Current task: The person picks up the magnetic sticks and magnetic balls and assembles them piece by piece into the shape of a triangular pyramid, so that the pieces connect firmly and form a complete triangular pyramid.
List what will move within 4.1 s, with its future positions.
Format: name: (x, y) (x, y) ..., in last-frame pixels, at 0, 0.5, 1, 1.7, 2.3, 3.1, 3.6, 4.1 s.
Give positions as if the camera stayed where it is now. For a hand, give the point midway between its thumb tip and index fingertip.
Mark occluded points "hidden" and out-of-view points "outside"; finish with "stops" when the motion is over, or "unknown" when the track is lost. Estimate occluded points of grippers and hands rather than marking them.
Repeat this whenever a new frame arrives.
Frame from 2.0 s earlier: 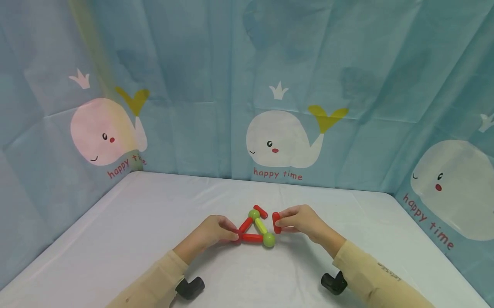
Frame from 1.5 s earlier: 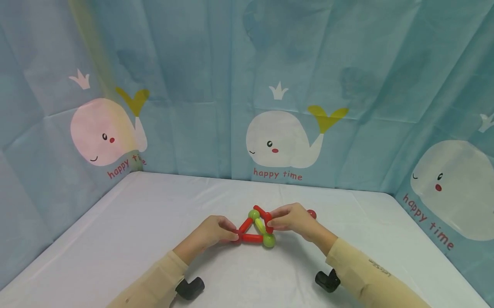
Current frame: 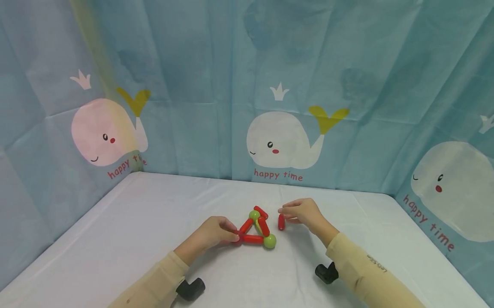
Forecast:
red magnetic stick: (281, 222) (281, 222) (281, 223) (280, 223) (277, 212) (259, 209) stops
right hand: (277, 210) (282, 218) (282, 217) (279, 222) (274, 212) (253, 209) stops

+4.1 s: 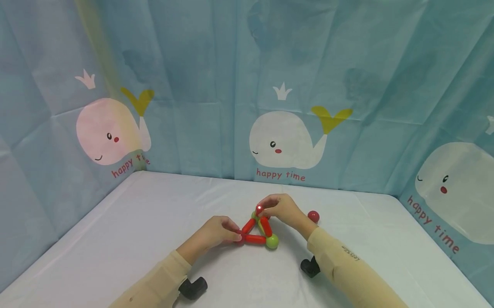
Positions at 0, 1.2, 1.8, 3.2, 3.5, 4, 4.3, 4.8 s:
red magnetic stick: (264, 213) (264, 213) (265, 212) (260, 207) (258, 208) (246, 213) (247, 221) (247, 225)
left hand: (235, 238) (235, 239) (235, 239) (248, 204) (248, 204) (241, 212) (243, 220) (244, 223)
right hand: (254, 212) (263, 212) (263, 215) (262, 211) (258, 211) (266, 211) (265, 217) (260, 223)

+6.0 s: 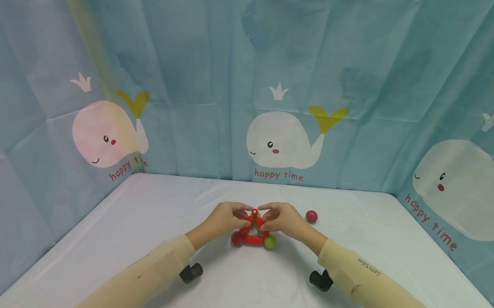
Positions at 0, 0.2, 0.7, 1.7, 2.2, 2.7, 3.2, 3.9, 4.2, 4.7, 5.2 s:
dark red magnetic ball: (311, 216) (311, 216) (311, 216) (311, 216) (311, 216) (311, 217) (305, 216) (276, 204) (268, 204) (260, 205) (259, 207)
left hand: (247, 220) (248, 221) (247, 222) (237, 232) stops
right hand: (254, 220) (254, 221) (254, 222) (268, 232) (304, 203) (310, 212) (302, 214) (270, 201) (262, 201) (253, 202) (251, 206)

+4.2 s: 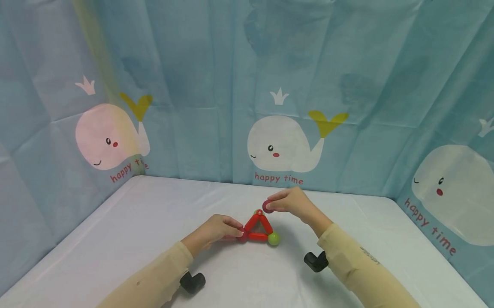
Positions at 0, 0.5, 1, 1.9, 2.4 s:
right hand: (262, 204) (254, 205) (252, 209) (261, 212) (261, 221)

